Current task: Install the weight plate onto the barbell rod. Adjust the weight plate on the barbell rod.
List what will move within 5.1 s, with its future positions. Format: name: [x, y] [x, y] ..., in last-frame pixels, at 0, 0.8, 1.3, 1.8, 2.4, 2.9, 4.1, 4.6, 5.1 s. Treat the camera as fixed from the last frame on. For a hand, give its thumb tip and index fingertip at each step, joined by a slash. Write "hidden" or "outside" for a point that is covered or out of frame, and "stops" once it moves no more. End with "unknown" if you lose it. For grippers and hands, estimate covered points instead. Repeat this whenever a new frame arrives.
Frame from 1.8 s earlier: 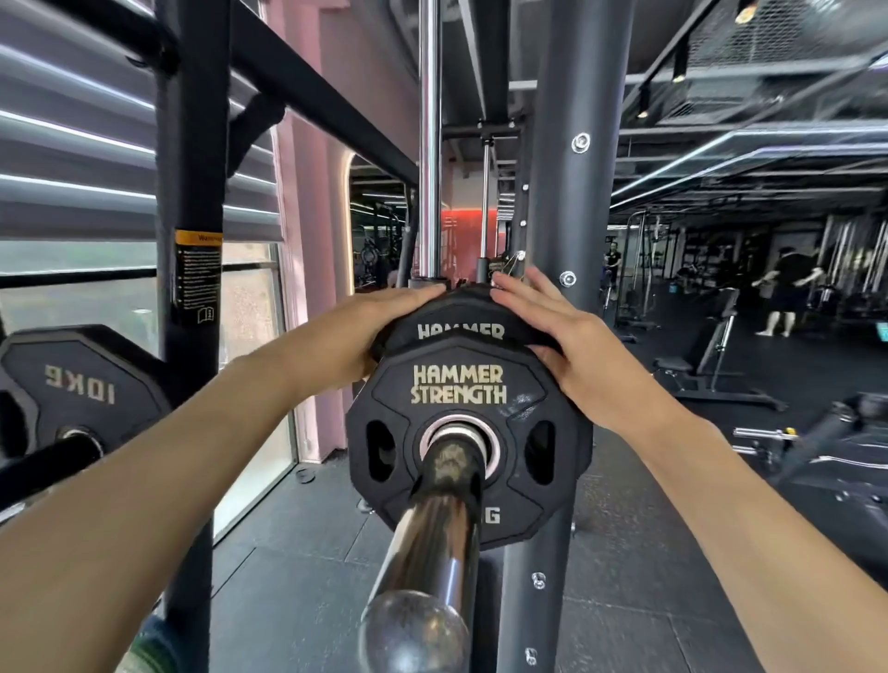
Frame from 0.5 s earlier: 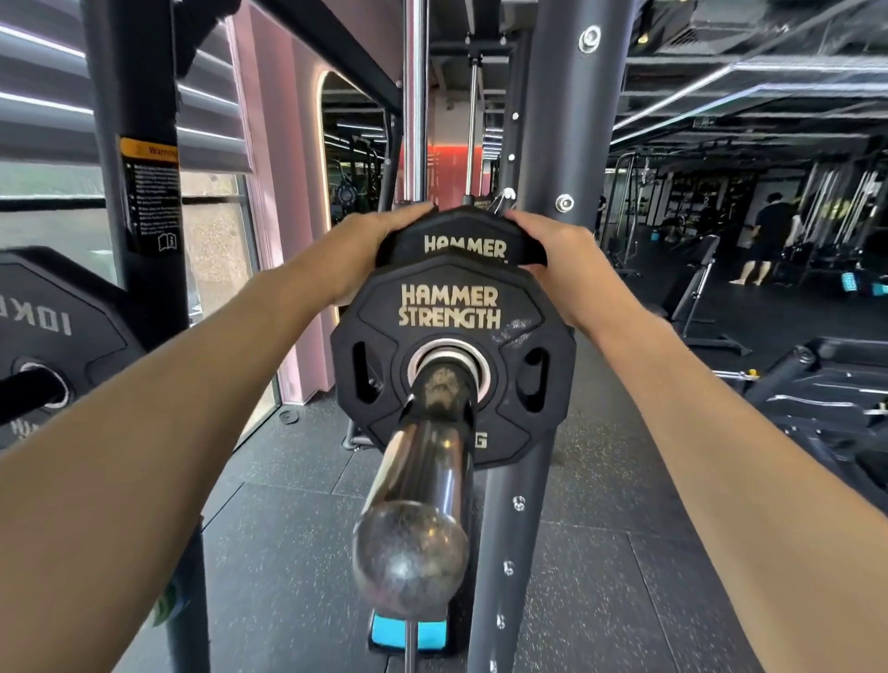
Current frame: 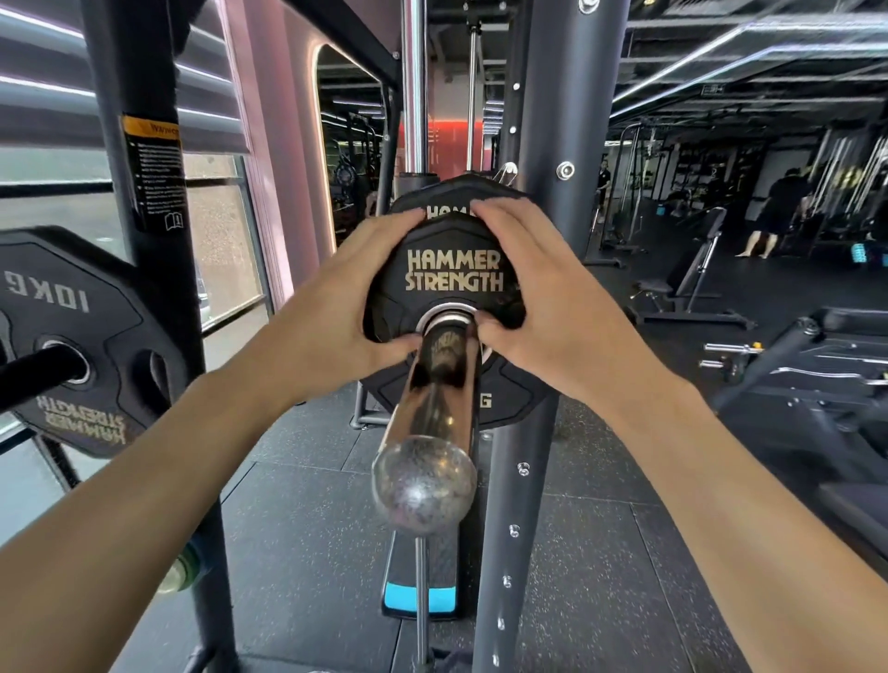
small black 2.5 kg weight plate: [452, 322] [462, 294] [461, 293] [463, 294] [557, 329] [706, 380] hidden hidden hidden
left hand: [425, 345]/[427, 221] [426, 320]/[433, 205] [430, 320]/[432, 207] [429, 325]/[431, 210] [662, 265]/[620, 156] outside [754, 400]/[708, 377] [734, 352]/[695, 340] [674, 307]/[647, 300]
right hand: [474, 318]/[473, 210] [472, 344]/[490, 195] [478, 341]/[487, 199] [477, 342]/[485, 203] [740, 281]/[743, 224] outside [758, 399]/[759, 375] [744, 352]/[739, 340] [684, 309]/[684, 299]

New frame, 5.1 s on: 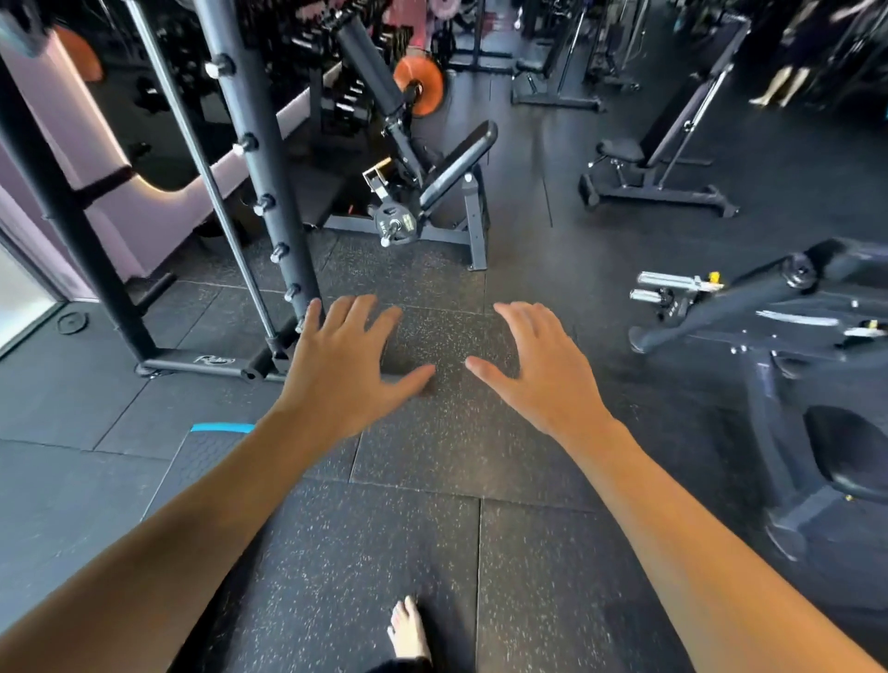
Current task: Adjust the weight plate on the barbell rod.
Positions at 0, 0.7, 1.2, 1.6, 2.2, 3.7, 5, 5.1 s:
left hand: [430, 366]/[391, 313] [475, 171]/[444, 153] [453, 106]/[421, 97] [394, 72]/[363, 68] [341, 26]/[312, 25] outside outside outside
right hand: [471, 359]/[499, 309] [496, 162]/[505, 139] [461, 92]/[459, 77] [402, 64]/[396, 52] [350, 17]/[330, 1] outside outside outside

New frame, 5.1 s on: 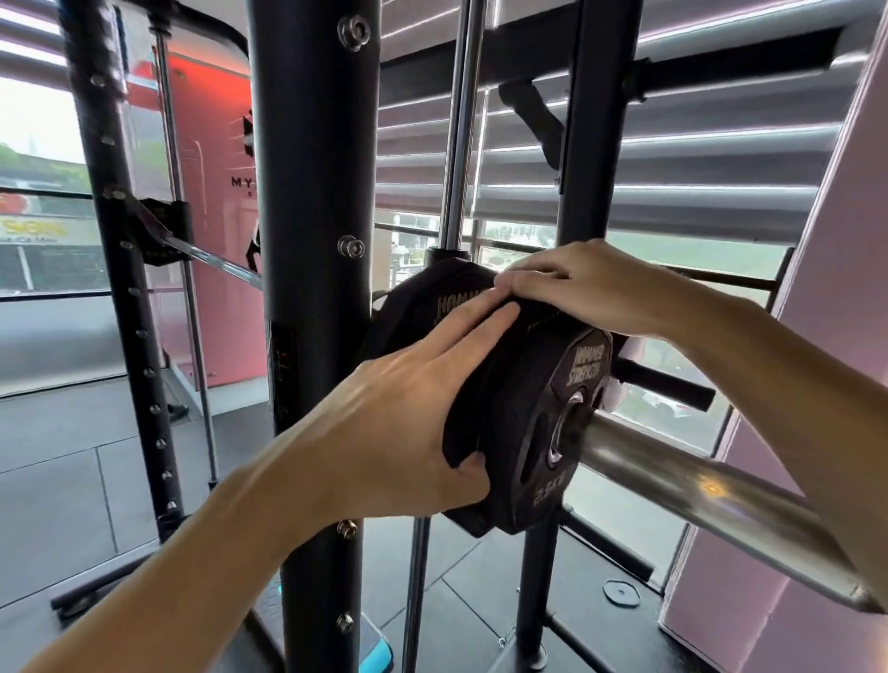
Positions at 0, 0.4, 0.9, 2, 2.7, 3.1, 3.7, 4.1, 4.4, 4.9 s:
black 5 kg weight plate: [488, 402] [497, 412] [483, 381] [483, 374] [534, 323] stops
small black 2.5 kg weight plate: [555, 425] [555, 425] [555, 425] [555, 425] [559, 421] [553, 421] [502, 396] stops
left hand: [492, 471]/[529, 293] [475, 517]/[517, 303] [434, 496]/[447, 298] [447, 321]/[435, 272] [567, 432]/[571, 322] [540, 428]/[510, 335] [492, 402]/[472, 306] [485, 354]/[451, 272] [477, 354]/[450, 276] [478, 355]/[452, 274]
right hand: [494, 276]/[490, 282] [539, 317]/[532, 294] [478, 314]/[487, 260] [485, 311]/[485, 277] [530, 280]/[499, 264] [549, 319]/[506, 281] [515, 334]/[485, 265] [516, 333]/[485, 266] [524, 364]/[484, 287] [520, 365]/[486, 279]

